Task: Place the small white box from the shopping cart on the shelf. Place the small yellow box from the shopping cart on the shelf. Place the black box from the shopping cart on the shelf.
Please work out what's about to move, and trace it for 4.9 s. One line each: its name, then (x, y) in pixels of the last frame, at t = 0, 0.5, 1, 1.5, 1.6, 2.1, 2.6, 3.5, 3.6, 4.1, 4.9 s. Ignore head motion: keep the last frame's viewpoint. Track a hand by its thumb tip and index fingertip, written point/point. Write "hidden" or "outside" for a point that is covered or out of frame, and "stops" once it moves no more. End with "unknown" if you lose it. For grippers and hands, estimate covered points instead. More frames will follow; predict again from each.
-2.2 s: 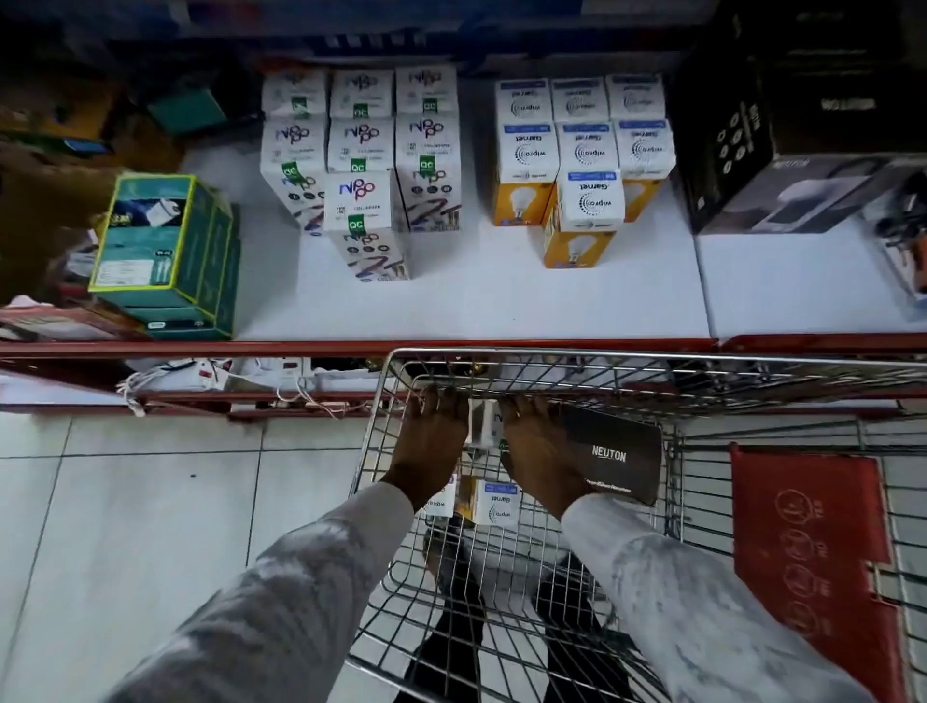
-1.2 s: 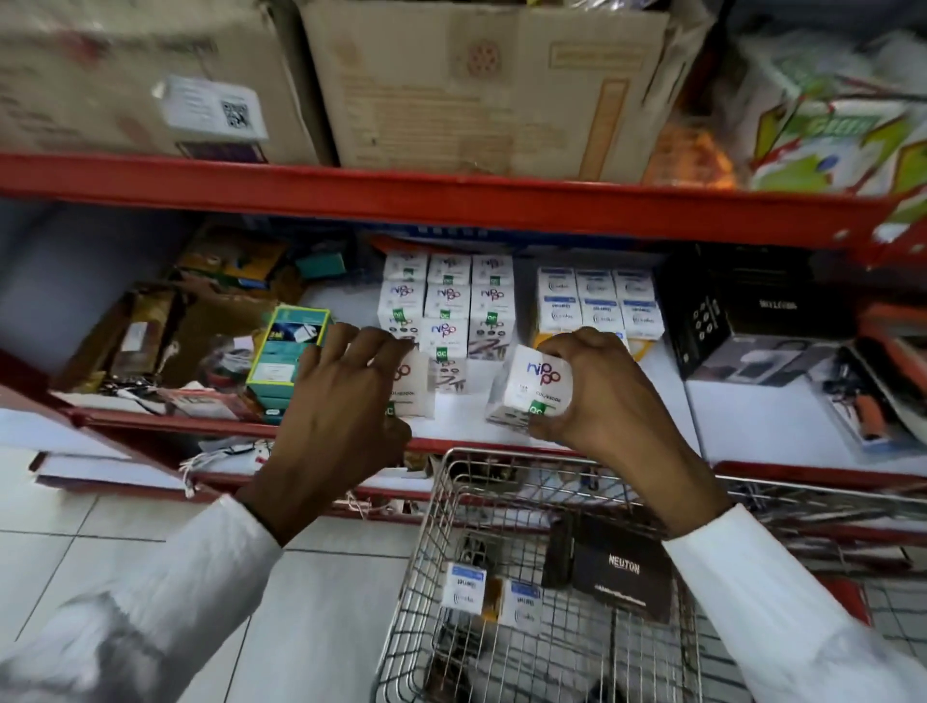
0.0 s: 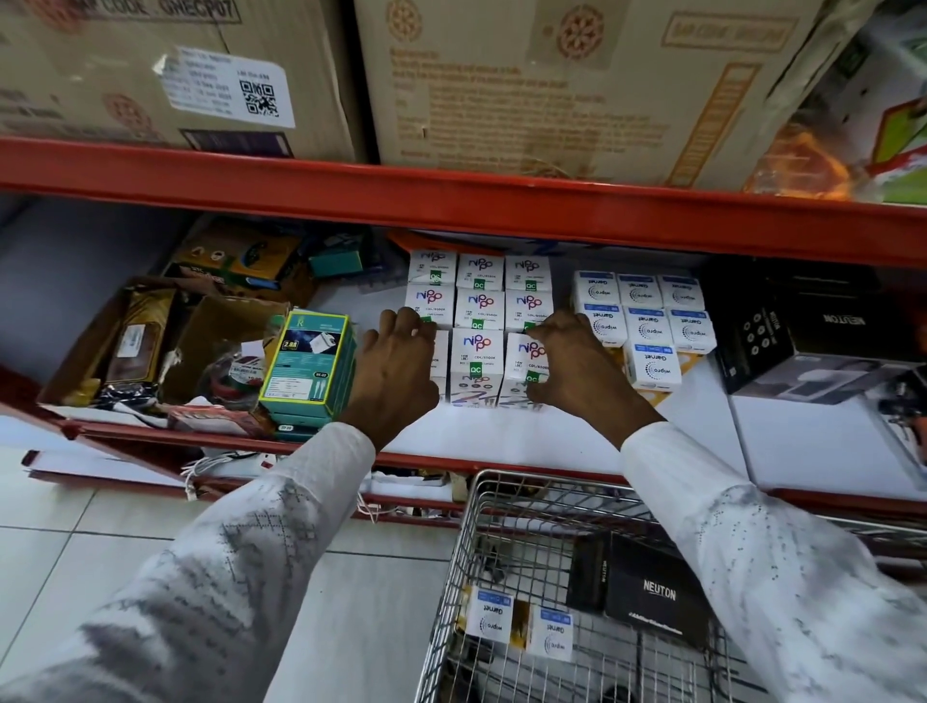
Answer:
small yellow bulb box: (491, 615) (491, 615) (491, 615) (511, 619) (518, 615) (570, 541) (616, 385) (604, 373) (606, 373) (596, 376) (596, 376)
small yellow bulb box: (547, 632) (547, 632) (547, 632) (553, 631) (566, 631) (700, 549) (744, 402) (691, 380) stops
black Neuton box: (646, 588) (646, 588) (646, 588) (646, 588) (646, 588) (646, 588) (646, 588) (646, 588) (646, 588) (646, 588) (705, 605)
left hand: (420, 387)/(424, 336) (452, 456)/(448, 380) (518, 637)/(532, 552) (490, 636)/(512, 594) (501, 643)/(522, 585) (597, 580)/(607, 500) (638, 420)/(638, 355) (626, 399)/(628, 346) (623, 405)/(629, 347) (661, 575)/(656, 516) (662, 566)/(651, 582)
right hand: (529, 397)/(532, 338) (547, 457)/(550, 384) (578, 665)/(575, 581) (570, 668)/(555, 605) (579, 665)/(568, 598) (716, 587)/(707, 502) (748, 434)/(756, 371) (714, 404)/(703, 347) (717, 411)/(706, 350) (753, 583)/(753, 519) (804, 604)/(761, 600)

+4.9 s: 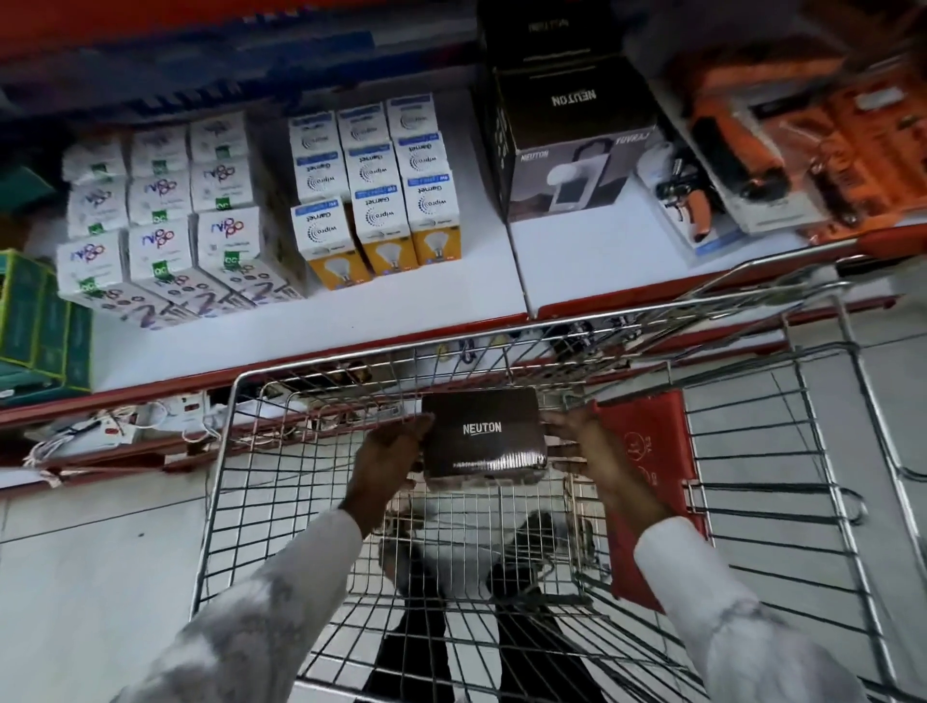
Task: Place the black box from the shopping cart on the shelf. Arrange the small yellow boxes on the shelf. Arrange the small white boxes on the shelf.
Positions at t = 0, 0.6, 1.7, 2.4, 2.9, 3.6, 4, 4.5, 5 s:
black Neuton box: (482, 435) (553, 283) (590, 211) (600, 209) stops
left hand: (428, 413)/(430, 430) (431, 257)/(424, 283) (554, 227)/(533, 198) (551, 222)/(519, 198) (329, 270)/(337, 275) (325, 232)/(330, 252) (326, 229)/(335, 252) (317, 239)/(324, 264) (81, 300)/(67, 312)
right hand: (571, 407)/(538, 415) (736, 229)/(684, 221) (674, 204)/(668, 165) (671, 190)/(693, 151) (451, 250)/(465, 221) (428, 205)/(425, 209) (426, 204)/(424, 213) (415, 196)/(457, 196) (236, 267)/(277, 271)

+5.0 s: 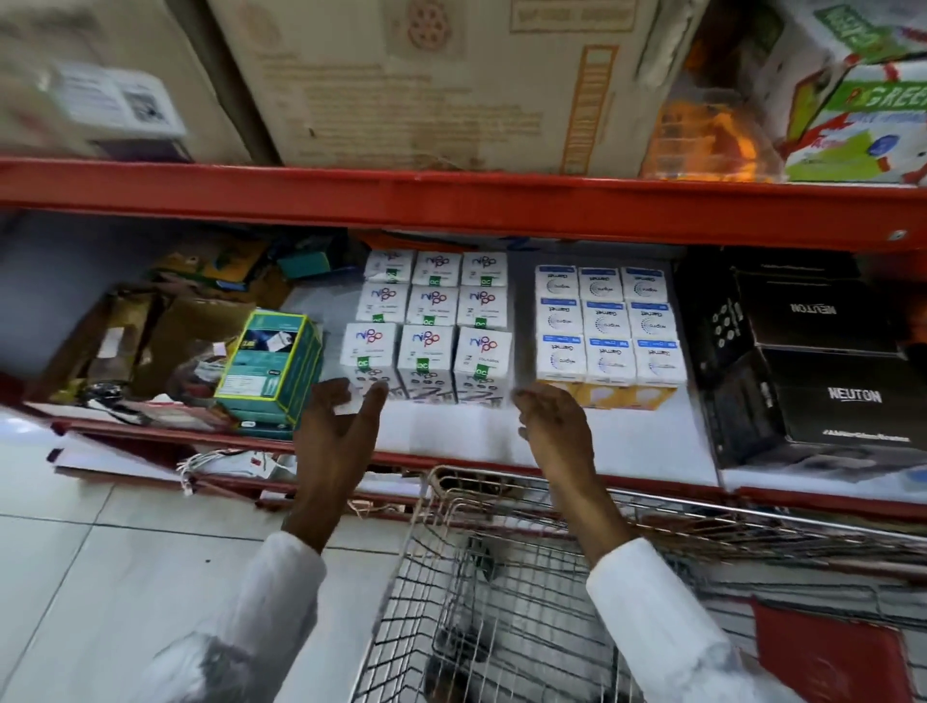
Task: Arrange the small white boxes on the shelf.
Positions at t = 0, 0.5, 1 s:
left hand: (384, 383)/(356, 384) (369, 349)/(362, 351) (371, 355)/(371, 359)
right hand: (511, 388)/(518, 390) (476, 357)/(492, 360) (482, 359)/(497, 361)

